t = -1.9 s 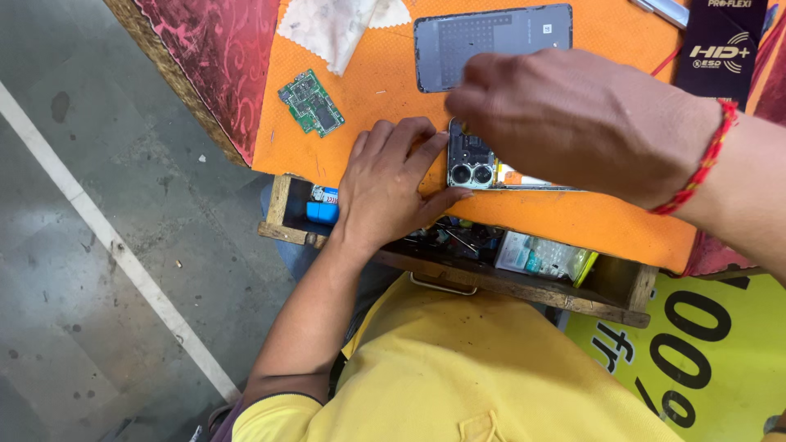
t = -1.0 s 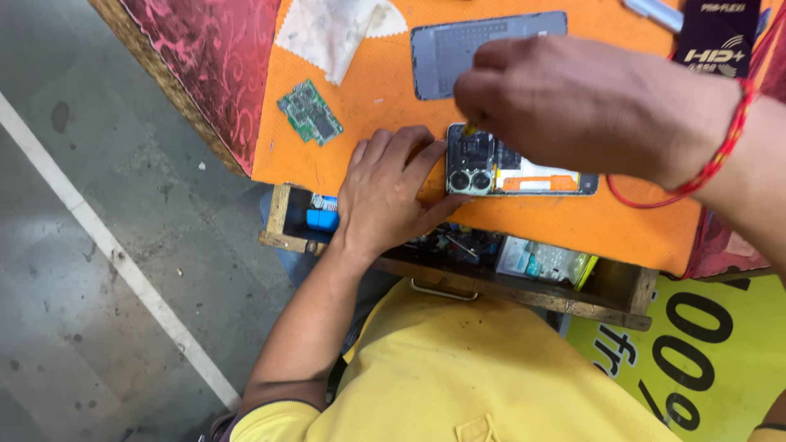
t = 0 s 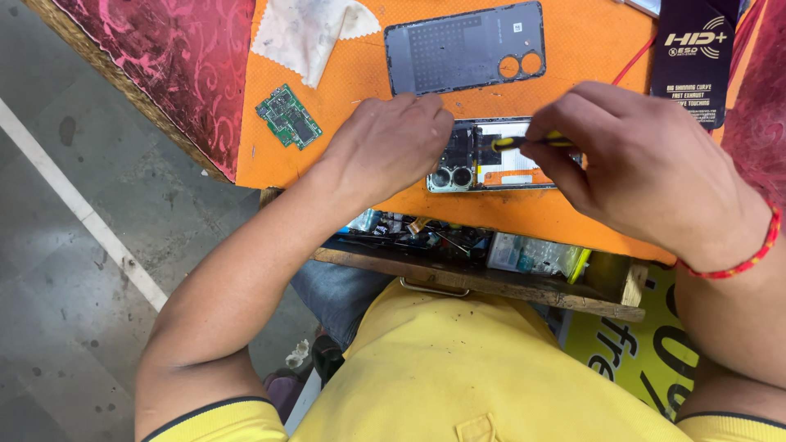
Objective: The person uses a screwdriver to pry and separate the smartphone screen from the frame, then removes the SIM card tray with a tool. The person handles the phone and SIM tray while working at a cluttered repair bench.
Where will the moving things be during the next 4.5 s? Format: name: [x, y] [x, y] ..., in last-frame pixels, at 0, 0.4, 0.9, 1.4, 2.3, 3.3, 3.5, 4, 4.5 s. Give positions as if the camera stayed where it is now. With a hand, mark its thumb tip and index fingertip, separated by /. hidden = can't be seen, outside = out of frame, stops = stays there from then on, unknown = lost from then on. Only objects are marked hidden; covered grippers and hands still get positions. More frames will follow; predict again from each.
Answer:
yellow and black screwdriver: [537, 141] [545, 160] [542, 158] [528, 157] [489, 139] hidden hidden [502, 121] [585, 108]
left hand: [431, 132]/[427, 134] [435, 131]/[430, 134] [439, 140]/[430, 127] [446, 201]/[428, 126] [441, 201]/[430, 126] [442, 195]/[434, 131] [441, 193]/[434, 131] [447, 166]/[438, 140] [451, 146]/[454, 142]
right hand: [531, 154]/[538, 135] [542, 173]/[558, 157] [538, 164]/[555, 154] [522, 159]/[540, 155] [500, 152]/[543, 111] [494, 140]/[524, 111] [511, 143]/[484, 129] [501, 141]/[510, 118] [576, 115]/[604, 96]

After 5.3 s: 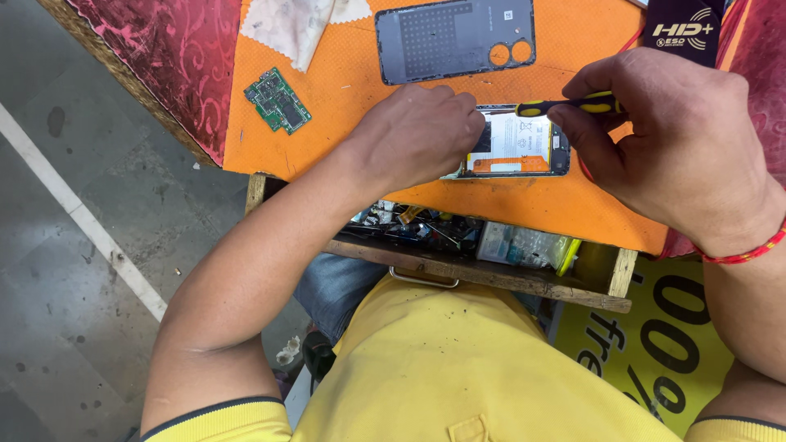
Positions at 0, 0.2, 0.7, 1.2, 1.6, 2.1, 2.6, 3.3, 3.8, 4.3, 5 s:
yellow and black screwdriver: [560, 108] [562, 109] [513, 130] [475, 148] [472, 150] hidden hidden hidden hidden [480, 93] [520, 126]
left hand: [457, 131]/[450, 130] [455, 134]/[446, 133] [398, 23]/[397, 24] [419, 193]/[411, 128] [420, 193]/[411, 130] [418, 188]/[409, 127] [421, 187]/[412, 118] [418, 188]/[409, 132] [418, 188]/[411, 128] [414, 160]/[408, 154] [414, 154]/[411, 146]
right hand: [560, 118]/[581, 96] [559, 117]/[582, 93] [511, 140]/[524, 128] [480, 160]/[481, 144] [479, 162]/[480, 147] [449, 167]/[446, 152] [445, 135]/[458, 114] [436, 147]/[414, 138] [438, 135]/[427, 112] [488, 108]/[495, 85] [526, 143]/[539, 123]

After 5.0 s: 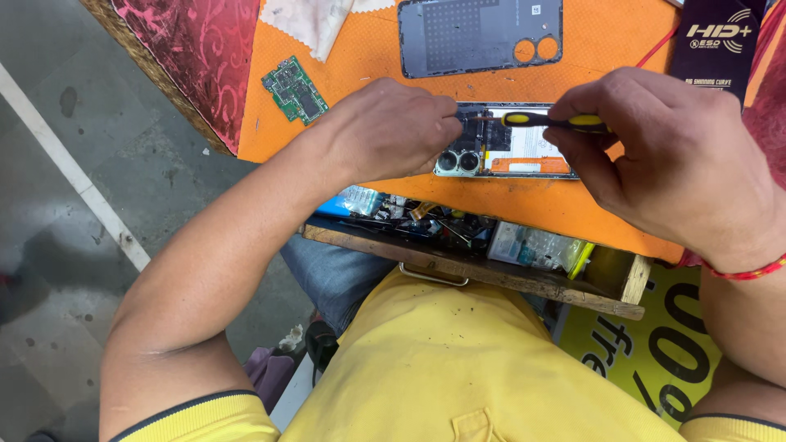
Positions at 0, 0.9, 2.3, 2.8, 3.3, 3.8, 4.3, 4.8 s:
yellow and black screwdriver: [549, 120] [564, 129] [554, 139] [546, 145] [551, 149] [540, 164] [518, 171] hidden
left hand: [432, 147]/[430, 139] [426, 45]/[416, 41] [432, 102]/[431, 97] [434, 103]/[429, 108] [439, 113]/[437, 94] [448, 177]/[444, 123] [448, 179]/[445, 126] [444, 177]/[439, 122]
right hand: [554, 138]/[570, 118] [569, 144]/[582, 123] [558, 155]/[572, 134] [548, 159]/[563, 142] [549, 165]/[566, 145] [535, 175]/[554, 162] [519, 176]/[537, 175] [540, 172]/[522, 153]

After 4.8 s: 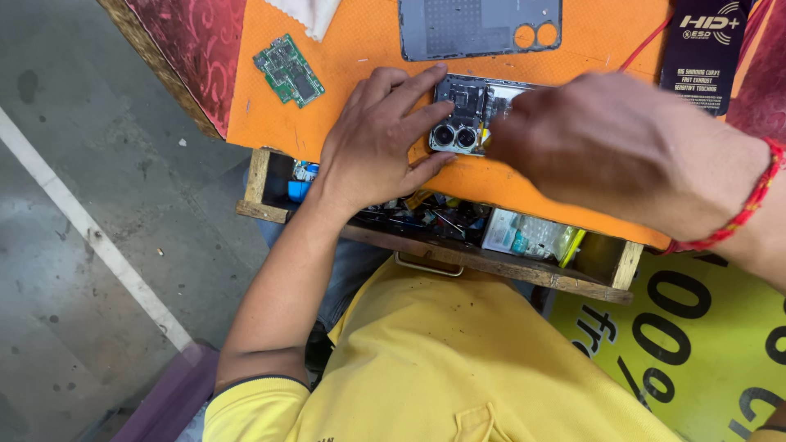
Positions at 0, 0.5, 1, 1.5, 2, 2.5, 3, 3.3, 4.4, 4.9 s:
yellow and black screwdriver: hidden hidden hidden hidden hidden hidden [539, 111] [574, 116] [605, 102] [597, 116]
left hand: [448, 164]/[445, 107] [443, 159]/[442, 106] [444, 161]/[444, 107] [444, 158]/[443, 105] [448, 156]/[445, 104] [444, 156]/[445, 103] [462, 138]/[463, 133] [467, 140]/[463, 144] [489, 140]/[468, 137] [486, 132]/[460, 133]
right hand: [547, 156]/[529, 138] [534, 128]/[523, 122] [517, 149]/[503, 130] [529, 137]/[512, 120] [515, 136]/[504, 115] [533, 142]/[512, 126] [556, 120]/[554, 111] [580, 135]/[587, 121] [609, 106]/[627, 92] [605, 124]/[619, 114]

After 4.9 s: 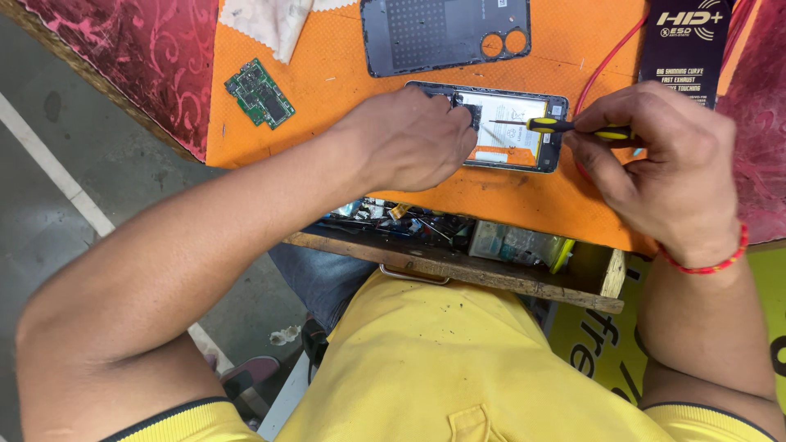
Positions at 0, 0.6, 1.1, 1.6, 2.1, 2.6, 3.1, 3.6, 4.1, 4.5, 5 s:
yellow and black screwdriver: [569, 126] [558, 124] [581, 103] [484, 70] [475, 70] [451, 79] [426, 75] [479, 37] [511, 73] [513, 81] [520, 82]
left hand: [463, 144]/[438, 145] [391, 35]/[389, 27] [391, 73]/[362, 64] [423, 170]/[403, 124] [425, 170]/[404, 123] [421, 167]/[403, 122] [417, 163]/[396, 122] [382, 108]/[401, 57] [403, 89]/[462, 39] [411, 84]/[469, 40] [434, 74]/[483, 42]
right hand: [578, 133]/[590, 124] [561, 128]/[575, 122] [593, 108]/[638, 84] [478, 70]/[543, 45] [473, 77]/[532, 54] [442, 88]/[458, 52] [422, 77]/[422, 58] [493, 45]/[485, 41] [526, 80]/[523, 67] [529, 83]/[529, 73] [537, 83]/[536, 80]

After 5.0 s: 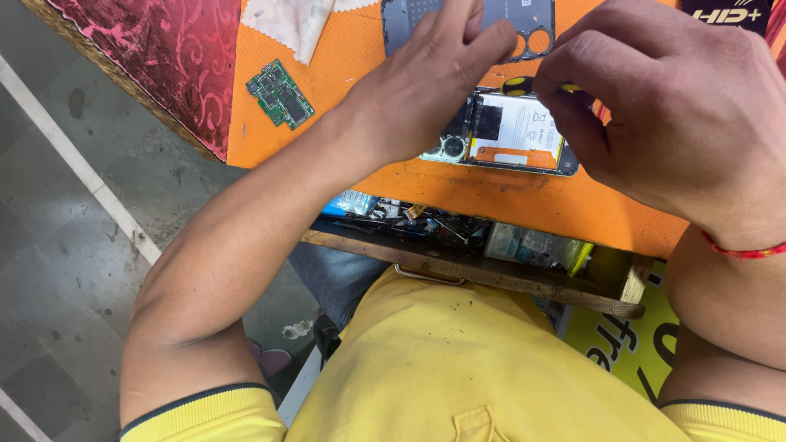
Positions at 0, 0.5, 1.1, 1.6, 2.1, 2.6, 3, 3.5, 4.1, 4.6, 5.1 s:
opened smartphone with exposed battery: [500, 130] [500, 130] [442, 135] [441, 134] [441, 134] [441, 132] [442, 137] [444, 136] [444, 173] stops
yellow and black screwdriver: [536, 86] [578, 108] [648, 122] [592, 116] [585, 114] [535, 94] [534, 95] [533, 97] [540, 125] [546, 147] [640, 151]
right hand: [553, 87]/[552, 83] [597, 111]/[602, 112] [651, 132]/[672, 136] [590, 114]/[612, 124] [581, 114]/[602, 124] [553, 95]/[559, 65] [551, 106]/[539, 86] [559, 103]/[554, 84] [568, 168]/[574, 139] [560, 164]/[574, 141] [642, 156]/[667, 143]

